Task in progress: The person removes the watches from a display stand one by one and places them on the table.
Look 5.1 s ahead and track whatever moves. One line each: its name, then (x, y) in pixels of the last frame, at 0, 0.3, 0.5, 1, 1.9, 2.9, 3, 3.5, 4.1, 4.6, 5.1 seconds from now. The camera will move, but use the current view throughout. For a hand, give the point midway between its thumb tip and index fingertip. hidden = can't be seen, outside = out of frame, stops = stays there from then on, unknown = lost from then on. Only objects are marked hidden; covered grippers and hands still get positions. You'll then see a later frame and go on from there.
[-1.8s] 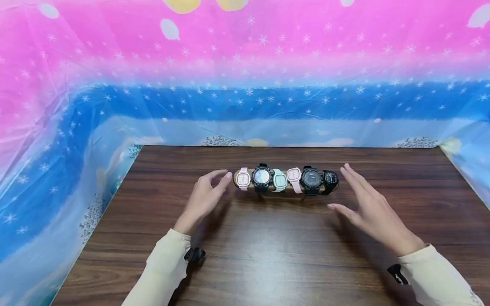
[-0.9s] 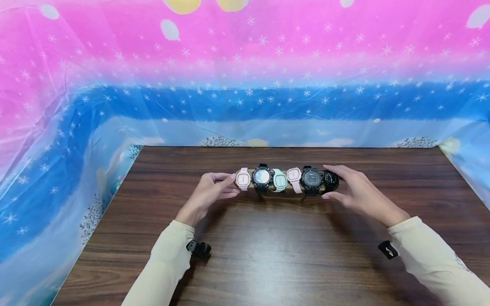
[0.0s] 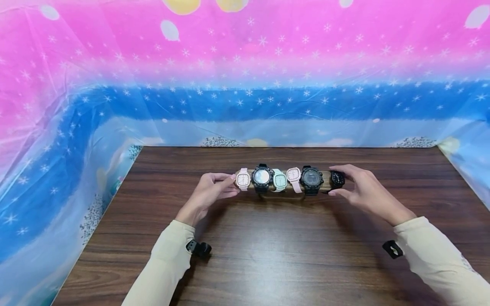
slim black watch: (337, 180) (343, 182) (348, 183) (356, 196) (304, 221) (267, 219) (265, 218) (257, 219) (254, 220) stops
right hand: (322, 179) (328, 179) (333, 181) (341, 194) (291, 217) (256, 216) (256, 215) (251, 215) (249, 217) (249, 216) (256, 211)

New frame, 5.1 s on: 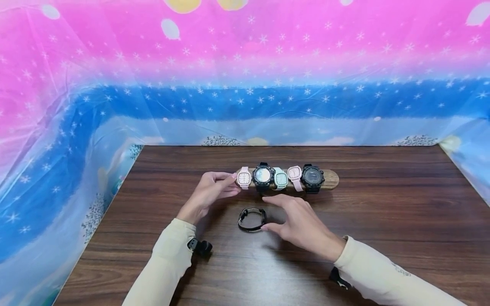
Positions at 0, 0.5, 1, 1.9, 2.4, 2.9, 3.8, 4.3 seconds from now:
chunky black watch: (312, 177) (312, 177) (312, 176) (312, 179) (319, 178) (331, 179) (351, 185) (347, 199)
right hand: (257, 209) (280, 192) (298, 175) (298, 177) (306, 178) (316, 178) (335, 183) (329, 198)

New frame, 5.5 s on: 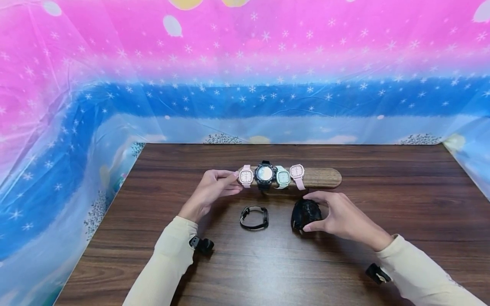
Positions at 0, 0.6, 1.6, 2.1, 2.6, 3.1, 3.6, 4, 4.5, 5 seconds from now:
chunky black watch: (306, 216) (294, 218) (287, 218) stops
right hand: (296, 210) (287, 211) (282, 212) (282, 212) (285, 211) (297, 205) (304, 187) (296, 176) (289, 173) (288, 174)

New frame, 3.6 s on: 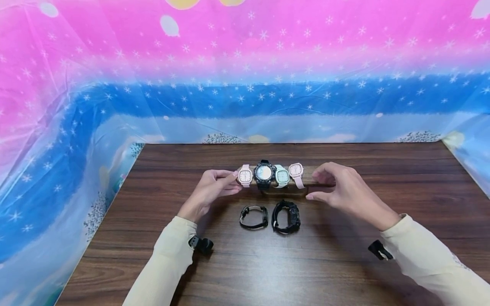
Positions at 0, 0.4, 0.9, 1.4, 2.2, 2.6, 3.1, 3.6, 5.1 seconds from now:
pink square watch: (296, 173) (296, 173) (295, 173) (296, 173) (306, 172) (313, 173) (322, 172) (329, 172) (354, 178)
right hand: (303, 186) (295, 174) (288, 172) (288, 173) (296, 174) (303, 173) (310, 174) (316, 174) (339, 177)

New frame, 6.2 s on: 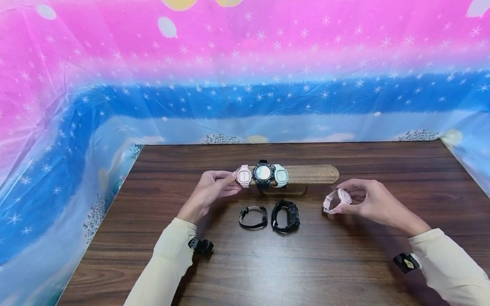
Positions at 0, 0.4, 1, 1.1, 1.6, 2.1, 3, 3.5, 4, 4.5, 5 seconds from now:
pink square watch: (338, 201) (332, 204) (325, 208) (324, 209) (320, 211) (317, 212) stops
right hand: (327, 198) (321, 201) (315, 205) (315, 206) (313, 207) (311, 209) (311, 212) (311, 212) (314, 205) (321, 193) (325, 177)

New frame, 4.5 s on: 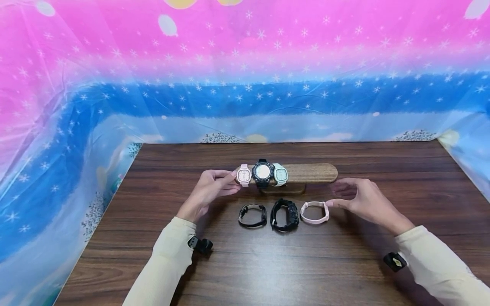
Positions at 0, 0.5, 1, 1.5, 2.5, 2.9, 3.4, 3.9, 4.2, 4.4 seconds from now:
left hand: (233, 174) (233, 173) (233, 174) (233, 174) (236, 169) (240, 170) (243, 174) stops
right hand: (320, 192) (324, 177) (323, 170) stops

